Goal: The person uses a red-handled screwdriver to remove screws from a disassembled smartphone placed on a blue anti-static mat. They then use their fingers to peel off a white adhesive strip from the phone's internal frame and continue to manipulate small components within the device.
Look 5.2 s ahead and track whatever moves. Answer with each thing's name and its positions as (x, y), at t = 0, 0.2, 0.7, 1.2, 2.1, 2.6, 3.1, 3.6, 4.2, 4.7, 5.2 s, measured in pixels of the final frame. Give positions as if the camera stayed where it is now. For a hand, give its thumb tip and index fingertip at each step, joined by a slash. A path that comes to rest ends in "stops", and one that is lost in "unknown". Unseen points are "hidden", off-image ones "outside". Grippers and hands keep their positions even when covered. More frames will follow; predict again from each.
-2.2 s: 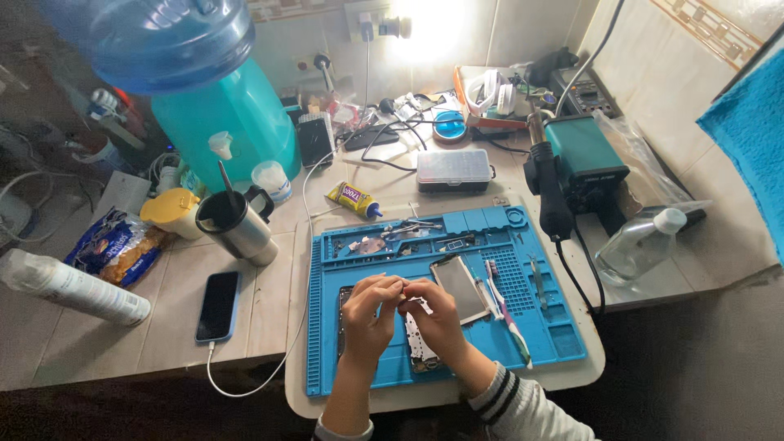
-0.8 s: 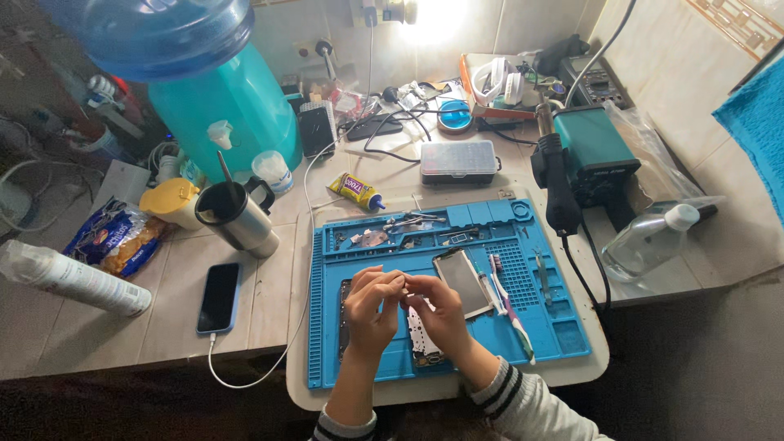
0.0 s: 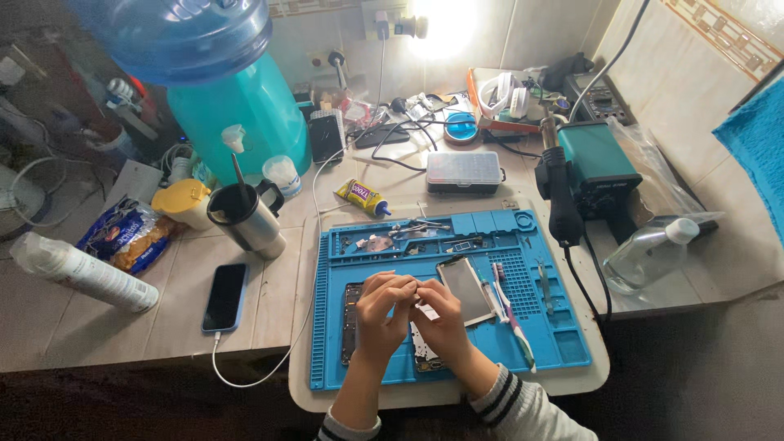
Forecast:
right hand: (404, 303)/(403, 296) (408, 306)/(404, 289) (411, 303)/(416, 293) (412, 302)/(407, 275) (422, 291)/(406, 296) (414, 303)/(414, 290) (417, 298)/(407, 291) (414, 304)/(406, 291) (411, 300)/(398, 299) (408, 303)/(407, 290) (403, 315)/(411, 288)

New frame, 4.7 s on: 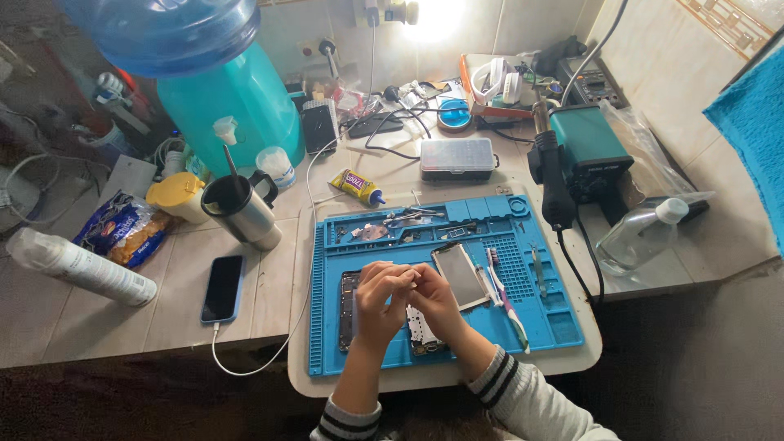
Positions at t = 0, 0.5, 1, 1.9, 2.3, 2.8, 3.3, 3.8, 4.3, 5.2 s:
left hand: (410, 277)/(416, 281) (408, 275)/(411, 281) (414, 276)/(417, 281) (416, 278)/(417, 282) (407, 275)/(408, 279) (407, 276)/(410, 281) (408, 278)/(409, 282) (411, 276)/(414, 278) (408, 274)/(410, 280) (414, 272)/(410, 249)

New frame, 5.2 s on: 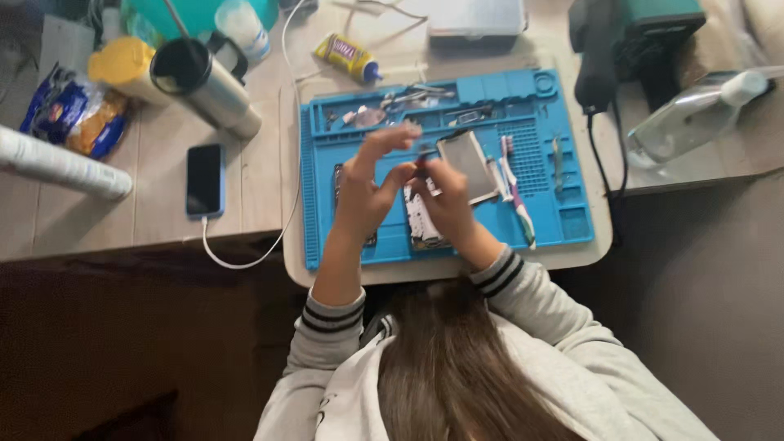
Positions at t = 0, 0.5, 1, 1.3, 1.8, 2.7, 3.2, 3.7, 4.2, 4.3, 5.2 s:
red-handled screwdriver: (421, 164) (478, 180) (474, 179) (501, 158) (468, 149) (466, 149) (458, 159) hidden hidden hidden hidden
phone frame with white inner plate: (425, 214) (426, 208) (427, 213) (427, 213) (427, 213) (427, 213) (428, 214) (437, 226) stops
left hand: (418, 160)/(414, 130) (408, 207)/(398, 182) (399, 214)/(399, 191) (432, 237)/(415, 197) (436, 243)/(423, 210) (434, 240)/(422, 210) (433, 241)/(422, 209) (464, 162)/(471, 151) (464, 144)/(466, 136) (463, 144)/(464, 138) (471, 151)/(471, 142)
right hand: (412, 178)/(414, 172) (467, 191)/(463, 201) (467, 190)/(463, 206) (488, 163)/(484, 164) (455, 160)/(455, 154) (454, 160)/(456, 152) (444, 170)/(448, 164) (447, 181)/(455, 185) (450, 164)/(462, 149) (450, 166)/(458, 152) (449, 163)/(442, 151)

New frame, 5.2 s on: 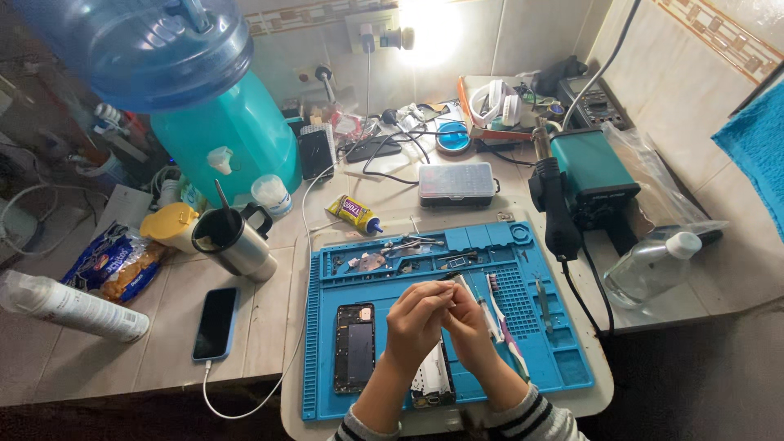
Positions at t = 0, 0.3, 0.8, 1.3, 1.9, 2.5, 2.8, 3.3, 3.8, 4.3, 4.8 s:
right hand: (438, 309)/(431, 296) (449, 301)/(433, 303) (449, 300)/(429, 292) (445, 308)/(439, 285) (441, 310)/(440, 293) (443, 312)/(445, 289) (446, 312)/(439, 295) stops

